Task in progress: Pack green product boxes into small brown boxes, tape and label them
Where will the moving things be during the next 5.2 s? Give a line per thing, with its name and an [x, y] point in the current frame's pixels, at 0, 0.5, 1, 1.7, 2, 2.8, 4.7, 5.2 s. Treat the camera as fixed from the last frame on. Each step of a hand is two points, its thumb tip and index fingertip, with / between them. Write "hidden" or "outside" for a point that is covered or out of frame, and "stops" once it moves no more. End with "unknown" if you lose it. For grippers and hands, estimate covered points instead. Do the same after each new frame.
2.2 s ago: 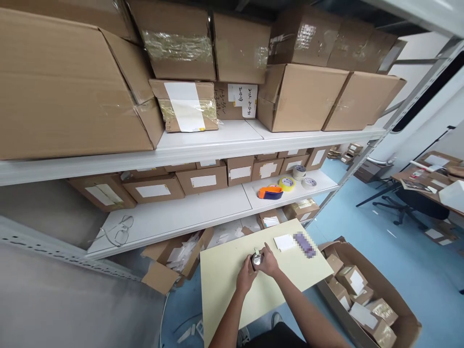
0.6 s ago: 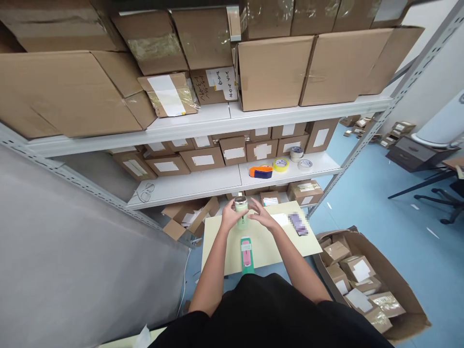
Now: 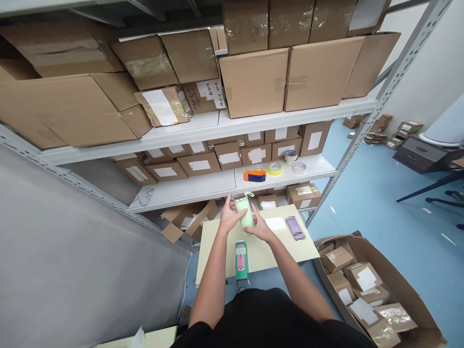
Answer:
pale green bottle: [245, 212] [241, 215] [243, 213] [234, 216] [235, 218] [247, 216] [241, 228] hidden
green product box: [241, 260] [241, 260] [241, 260] [241, 260] [241, 260] [243, 257] [243, 234] [245, 233]
left hand: [246, 208]/[230, 191] [242, 210]/[225, 194] [247, 213]/[231, 194] [236, 214]/[231, 201] [240, 223]/[233, 206] [248, 280]/[248, 257] [233, 230]/[237, 231] [240, 230]/[236, 226]
right hand: [242, 228]/[250, 203] [240, 235]/[250, 207] [241, 230]/[253, 205] [234, 236]/[246, 207] [237, 221]/[238, 200] [245, 216]/[249, 204] [243, 230]/[247, 220] [244, 227]/[247, 225]

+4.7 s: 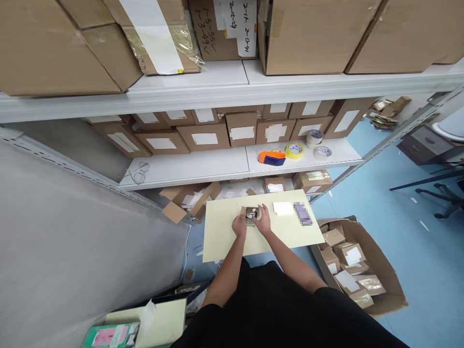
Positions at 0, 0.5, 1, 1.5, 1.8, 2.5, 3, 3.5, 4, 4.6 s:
green product box: [250, 217] [252, 217] [224, 210] [219, 208] [219, 207] [223, 210] stops
orange and blue tape dispenser: [272, 158] [272, 158] [272, 158] [272, 158] [272, 158] [265, 162] [266, 205] [290, 230] [295, 231] [298, 234]
left hand: [242, 215]/[245, 216] [249, 215]/[245, 210] [221, 206]/[217, 204] [215, 206]/[211, 202] [214, 203]/[211, 196] [236, 192]/[234, 186] [230, 200]/[227, 193] [253, 231]/[248, 223] [267, 228]/[263, 220] [224, 286]/[217, 274]
right hand: [253, 216]/[257, 206] [255, 213]/[256, 210] [222, 206]/[223, 204] [222, 206]/[223, 198] [244, 197]/[245, 190] [268, 167]/[267, 162] [271, 211]/[268, 207] [296, 238]/[293, 235] [290, 225]/[289, 215] [245, 263]/[239, 249]

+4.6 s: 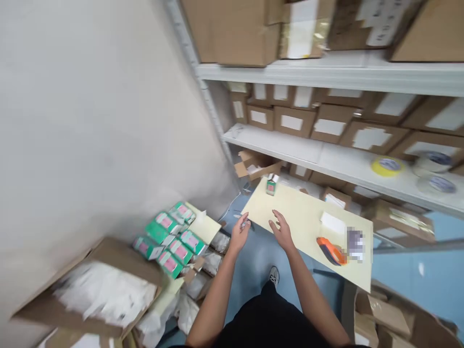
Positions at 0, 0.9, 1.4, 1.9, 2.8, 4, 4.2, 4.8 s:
small brown cardboard box with white label: hidden outside outside outside outside outside [207, 328] [261, 237]
left hand: [250, 221]/[248, 213] outside outside outside outside outside outside/[177, 304] [228, 246]/[236, 225]
right hand: [270, 221]/[271, 210] outside outside outside outside outside outside/[257, 342] [286, 280]/[296, 261]

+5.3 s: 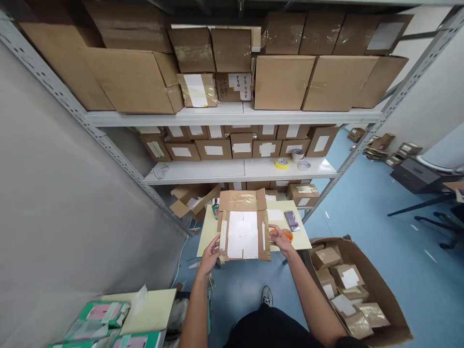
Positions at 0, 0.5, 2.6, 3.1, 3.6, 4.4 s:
small brown cardboard box with white label: [243, 225] [245, 224] [241, 219] [239, 215] [244, 221] [239, 228]
left hand: [224, 248]/[221, 234] [238, 232]/[237, 224] [229, 223]/[223, 210] unknown
right hand: [271, 239]/[269, 227] [257, 244]/[255, 234] [253, 211]/[256, 210] [257, 205]/[259, 208] [256, 220]/[257, 218] [249, 228]/[253, 222]

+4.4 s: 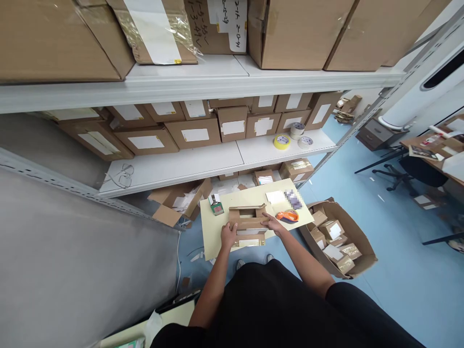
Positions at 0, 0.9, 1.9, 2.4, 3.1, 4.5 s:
small brown cardboard box with white label: [248, 224] [257, 220] [259, 219] [262, 218] [262, 219] [268, 221]
left hand: [235, 224]/[233, 226] [244, 226]/[240, 216] [253, 223]/[241, 216] [257, 220]/[245, 215] [256, 222]/[245, 216] [263, 206]/[260, 206]
right hand: [261, 223]/[261, 214] [267, 218]/[269, 207] [281, 213]/[279, 203] unknown

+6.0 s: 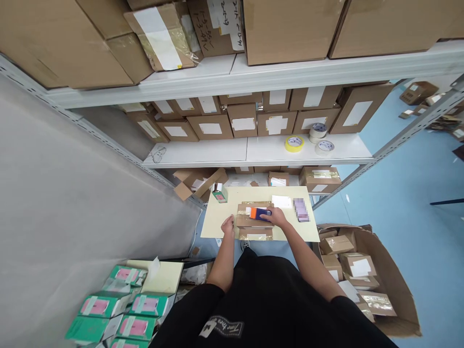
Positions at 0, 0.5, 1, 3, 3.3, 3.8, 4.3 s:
orange and blue tape dispenser: [261, 214] [260, 213] [261, 210] [285, 228] [293, 232] stops
right hand: [260, 215]/[264, 213] [260, 214]/[264, 212] [258, 213]/[265, 212] [285, 230]/[286, 229] [269, 216]/[270, 216] [269, 217]/[270, 216] [269, 206]/[270, 211]

